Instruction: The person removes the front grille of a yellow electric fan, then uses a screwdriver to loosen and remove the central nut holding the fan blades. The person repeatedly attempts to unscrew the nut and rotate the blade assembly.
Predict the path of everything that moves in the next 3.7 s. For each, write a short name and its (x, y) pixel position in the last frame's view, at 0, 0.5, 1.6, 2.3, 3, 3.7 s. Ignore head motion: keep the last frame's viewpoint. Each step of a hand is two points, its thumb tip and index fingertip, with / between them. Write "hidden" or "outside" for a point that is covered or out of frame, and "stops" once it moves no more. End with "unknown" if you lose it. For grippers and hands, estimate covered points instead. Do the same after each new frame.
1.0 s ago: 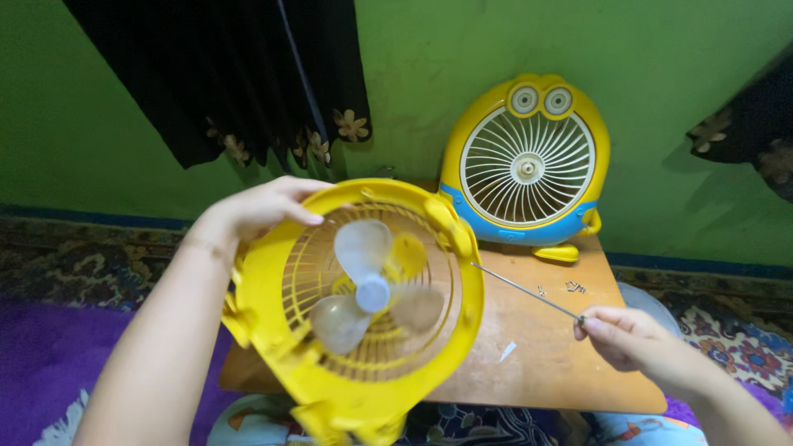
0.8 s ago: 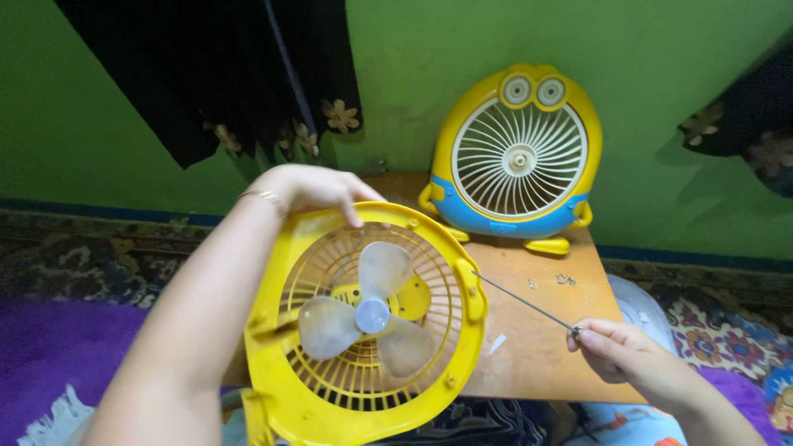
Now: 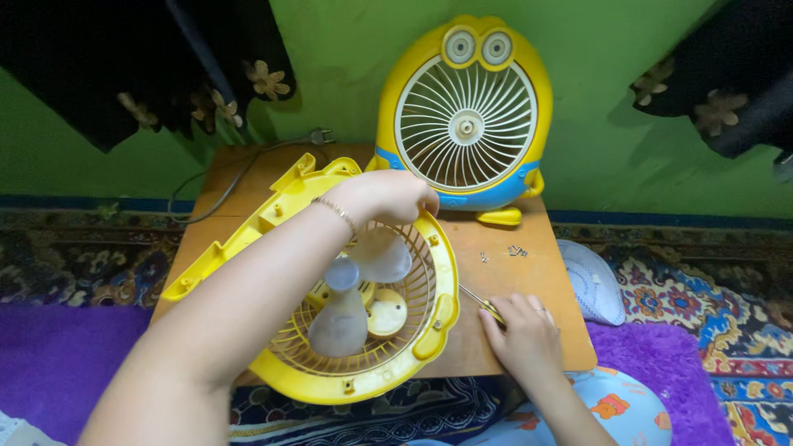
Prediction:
small metal screw: hidden hidden (439, 267) (418, 282) hidden hidden
left hand: (409, 217)/(432, 217) (351, 274)/(376, 256) (420, 297)/(422, 279) (420, 295)/(418, 282) (409, 310)/(409, 305) (414, 306)/(429, 289)
right hand: (484, 313)/(492, 305) (497, 276)/(498, 272) (455, 270)/(449, 265) (466, 285)/(460, 277) (495, 277)/(492, 271) (490, 280)/(488, 275)

